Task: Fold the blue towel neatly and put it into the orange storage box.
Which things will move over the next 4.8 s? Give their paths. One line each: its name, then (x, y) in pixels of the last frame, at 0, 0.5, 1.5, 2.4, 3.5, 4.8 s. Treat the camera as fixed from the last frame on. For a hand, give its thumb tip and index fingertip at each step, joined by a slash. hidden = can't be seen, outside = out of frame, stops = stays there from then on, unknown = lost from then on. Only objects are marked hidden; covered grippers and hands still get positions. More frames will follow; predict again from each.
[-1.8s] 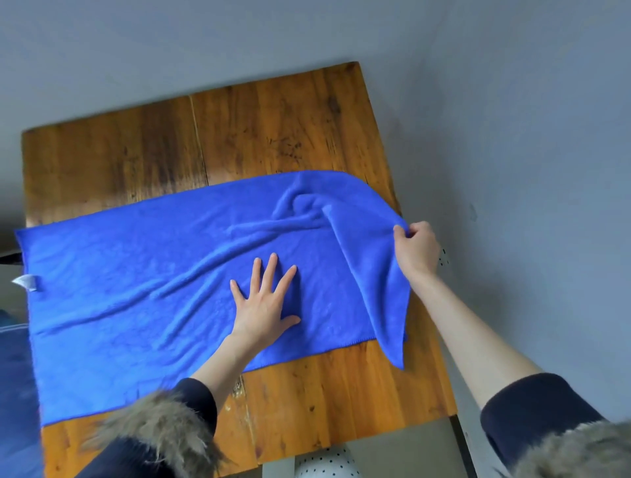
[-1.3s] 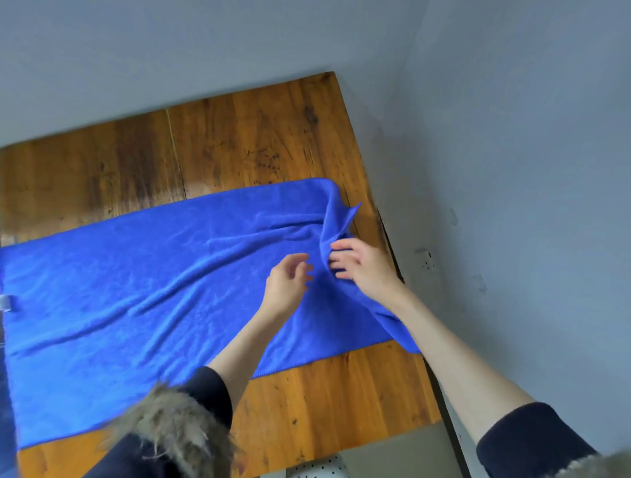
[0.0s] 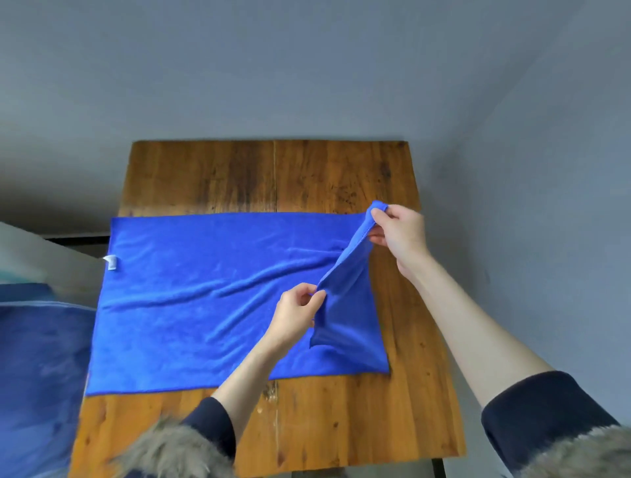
blue towel: (276, 291) (175, 307) (197, 297) (261, 259) (278, 244) (271, 263)
left hand: (323, 291)/(325, 301) (126, 300)/(130, 312) (124, 323)/(116, 302) (201, 330)/(219, 305) (187, 318)/(191, 304) (159, 333)/(171, 326)
right hand: (376, 209)/(368, 214) (174, 198)/(167, 204) (219, 325)/(247, 293) (278, 320)/(291, 296) (324, 306)/(327, 298) (329, 372)/(326, 364)

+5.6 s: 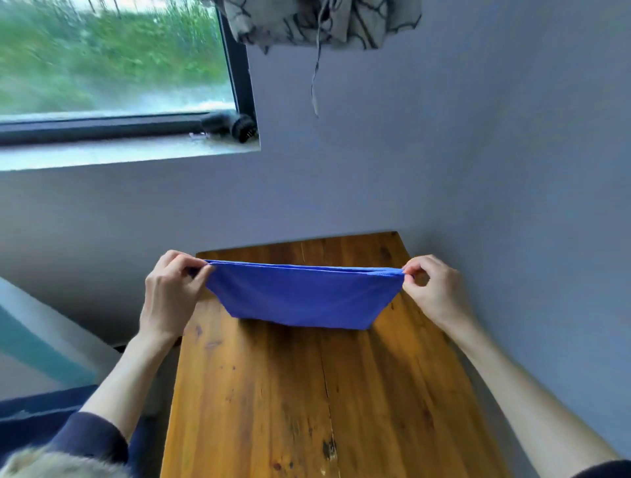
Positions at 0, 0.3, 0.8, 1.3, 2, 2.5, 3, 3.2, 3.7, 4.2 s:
blue towel: (304, 296) (311, 336) (324, 355) (290, 360) (315, 350) (312, 304) (284, 305) (285, 310) (282, 270) (271, 280)
left hand: (206, 267)/(203, 267) (262, 282)/(263, 275) (310, 287)/(317, 286) (300, 289)/(309, 287) (311, 285)/(316, 283) (210, 264)/(217, 261) (178, 254)/(183, 257) (172, 251)/(181, 252) (161, 226)/(155, 223) (140, 218)/(142, 214)
right hand: (410, 277)/(406, 276) (381, 277)/(378, 278) (330, 283)/(325, 285) (325, 283)/(315, 272) (322, 285)/(319, 282) (406, 244)/(397, 240) (390, 259)/(390, 262) (398, 232)/(397, 245) (406, 193)/(398, 196) (396, 191)/(400, 195)

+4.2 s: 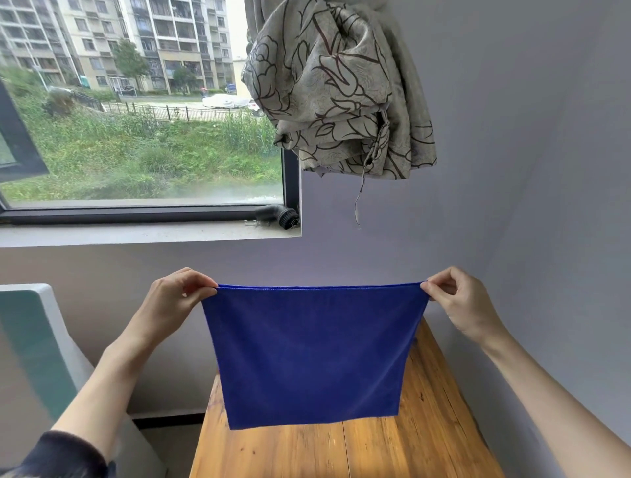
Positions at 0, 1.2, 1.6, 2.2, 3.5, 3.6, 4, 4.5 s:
blue towel: (314, 355) (325, 462) outside (326, 460) (328, 460) (329, 461) (330, 460) (331, 451)
left hand: (212, 292)/(217, 289) outside outside (256, 417)/(260, 417) (246, 461)/(240, 456) (247, 467)/(238, 470) (253, 459)/(249, 475) (273, 434)/(269, 443)
right hand: (423, 282)/(427, 285) (426, 477)/outside (420, 463)/(413, 470) (394, 403)/(391, 406) (353, 453)/(358, 428) (343, 471)/(348, 442) (340, 474)/(348, 447) (347, 460)/(350, 432)

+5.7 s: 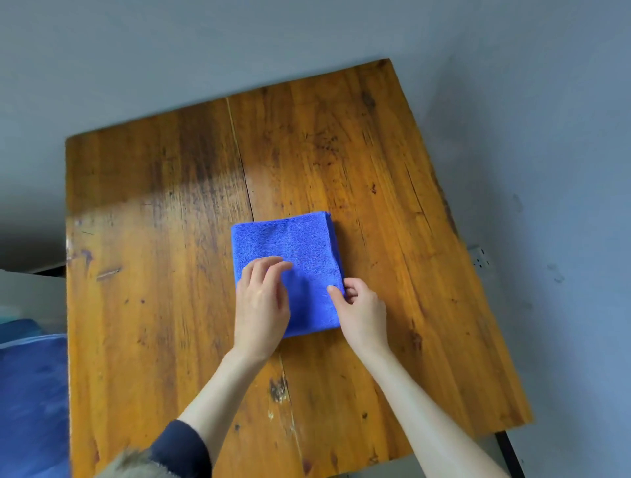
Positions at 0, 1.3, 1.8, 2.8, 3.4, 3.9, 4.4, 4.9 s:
blue towel: (294, 275) (288, 275) (291, 276) (145, 458) outside outside outside outside
left hand: (277, 278)/(287, 265) (271, 289)/(269, 261) (251, 279)/(240, 270) outside/(83, 476) outside outside outside outside
right hand: (335, 283)/(339, 282) (316, 275)/(324, 247) (329, 261)/(336, 272) (178, 414)/(182, 389) outside outside outside outside

